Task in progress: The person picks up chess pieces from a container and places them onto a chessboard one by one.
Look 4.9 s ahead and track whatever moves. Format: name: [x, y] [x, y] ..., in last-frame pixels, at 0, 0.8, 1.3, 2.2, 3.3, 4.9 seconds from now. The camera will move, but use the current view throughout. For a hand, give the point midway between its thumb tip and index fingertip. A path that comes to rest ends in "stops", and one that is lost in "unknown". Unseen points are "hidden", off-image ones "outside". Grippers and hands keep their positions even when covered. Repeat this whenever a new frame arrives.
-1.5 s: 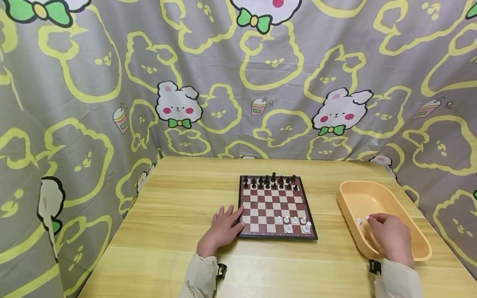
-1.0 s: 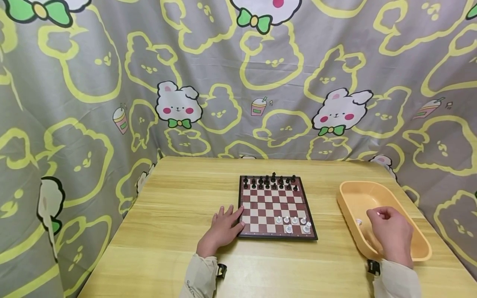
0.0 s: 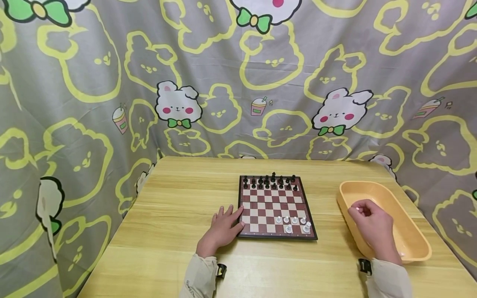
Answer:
white chess pawn: [360, 209] [343, 208] [328, 210] [304, 217] [280, 217] hidden
right hand: [356, 211] [341, 211] [328, 213] [306, 221] [280, 221] [270, 222]

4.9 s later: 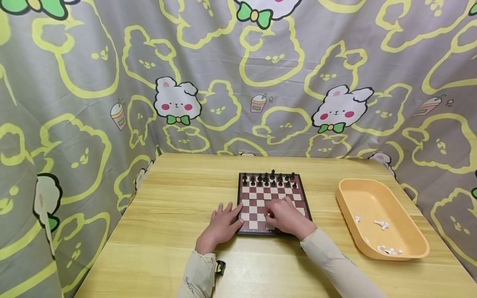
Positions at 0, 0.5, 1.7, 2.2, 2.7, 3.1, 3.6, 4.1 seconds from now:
tall white chess piece: hidden hidden hidden hidden hidden hidden [374, 229] [372, 212]
right hand: [269, 219] [268, 219] [375, 222] unknown

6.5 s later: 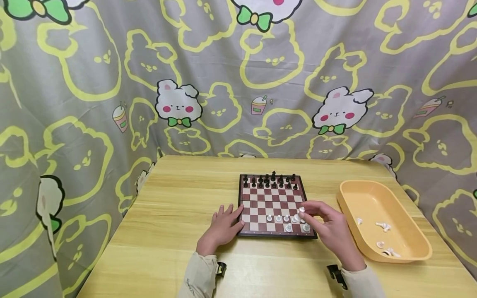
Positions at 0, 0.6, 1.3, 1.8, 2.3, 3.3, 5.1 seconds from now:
tall white chess piece: [300, 213] [286, 210] [278, 220] [277, 225] [279, 222] [280, 226] [282, 229]
right hand: [303, 212] [287, 209] [278, 220] [276, 225] [279, 224] [281, 228] [375, 245]

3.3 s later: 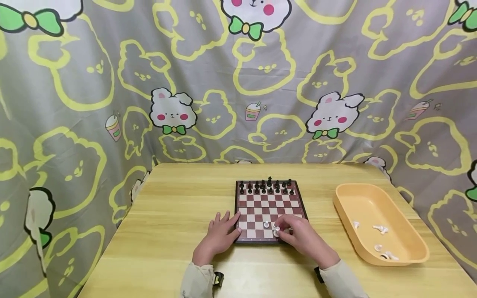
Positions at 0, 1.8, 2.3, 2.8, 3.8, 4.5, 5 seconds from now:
white chess pawn: hidden hidden hidden hidden [320, 199] [290, 206] [281, 203]
right hand: [277, 233] [372, 248] [370, 248] [371, 231] [326, 203] [295, 210] [285, 208]

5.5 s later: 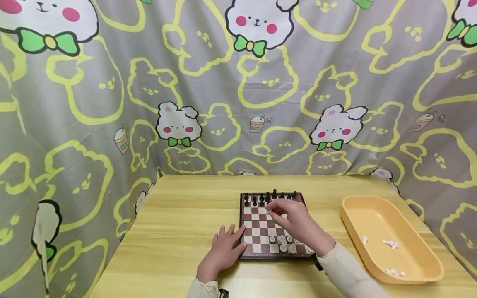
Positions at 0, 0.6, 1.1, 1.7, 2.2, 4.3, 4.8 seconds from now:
white chess pawn: [268, 212] [258, 231] [263, 240] stops
right hand: [268, 214] [259, 233] [263, 241] [261, 240] [268, 232] unknown

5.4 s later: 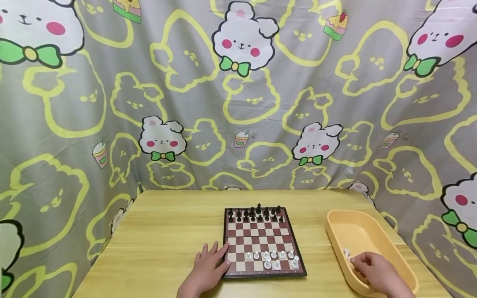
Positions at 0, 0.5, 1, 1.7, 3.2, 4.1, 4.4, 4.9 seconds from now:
white chess knight: [352, 265] [344, 235] [316, 237] [293, 250] [291, 252] outside [285, 263] [288, 247]
right hand: [355, 264] [344, 234] [320, 235] [296, 246] [291, 260] outside [285, 267] [286, 251]

